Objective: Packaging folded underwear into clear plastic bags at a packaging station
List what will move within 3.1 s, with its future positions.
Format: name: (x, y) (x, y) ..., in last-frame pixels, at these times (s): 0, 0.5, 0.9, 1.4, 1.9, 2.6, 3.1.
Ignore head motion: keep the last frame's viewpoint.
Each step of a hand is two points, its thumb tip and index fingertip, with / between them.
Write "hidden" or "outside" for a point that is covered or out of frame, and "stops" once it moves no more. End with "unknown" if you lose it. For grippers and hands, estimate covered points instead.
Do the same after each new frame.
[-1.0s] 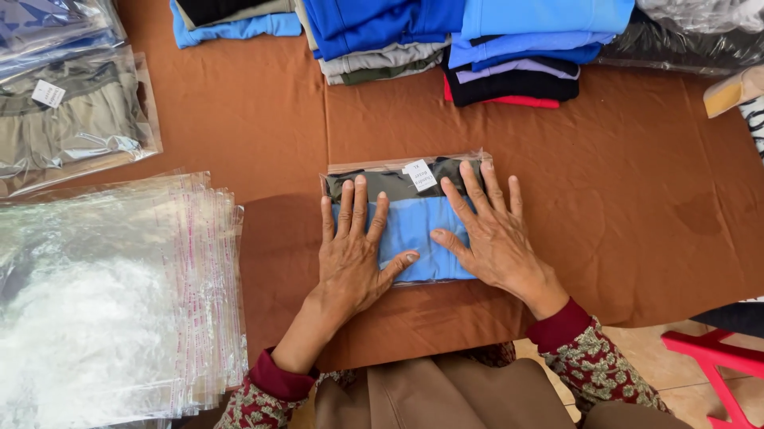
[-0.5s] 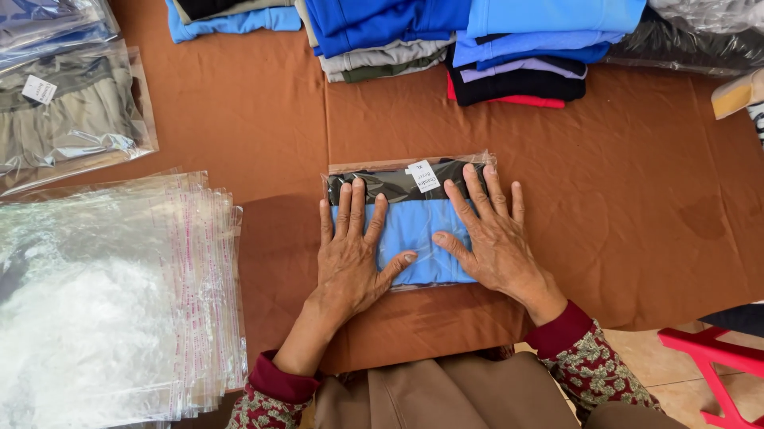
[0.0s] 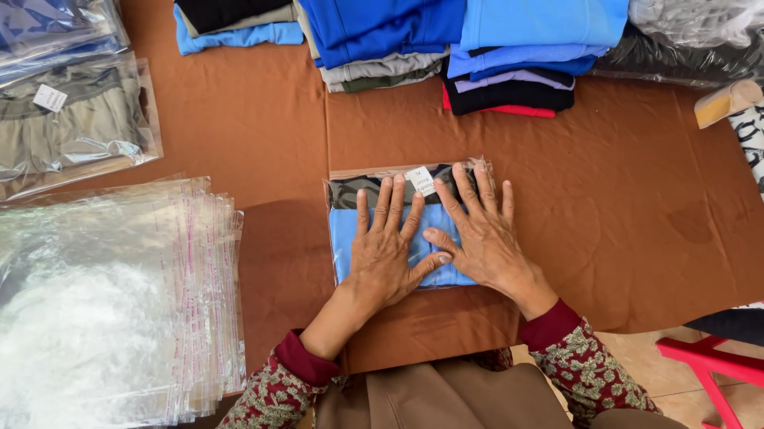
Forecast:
bagged light blue underwear with dark waistband: (412, 228) (412, 228) (412, 228) (412, 228) (412, 228) (416, 236) (278, 225)
left hand: (451, 260)/(418, 196) (450, 263)/(417, 199) (446, 265)/(415, 197) (415, 281)/(383, 219) (350, 277)/(320, 255) (340, 283)/(332, 256) (196, 278)/(190, 248)
right hand: (427, 234)/(437, 182) (427, 237)/(438, 184) (430, 240)/(443, 187) (437, 271)/(447, 218) (494, 262)/(510, 243) (505, 278)/(498, 250) (369, 229)/(350, 207)

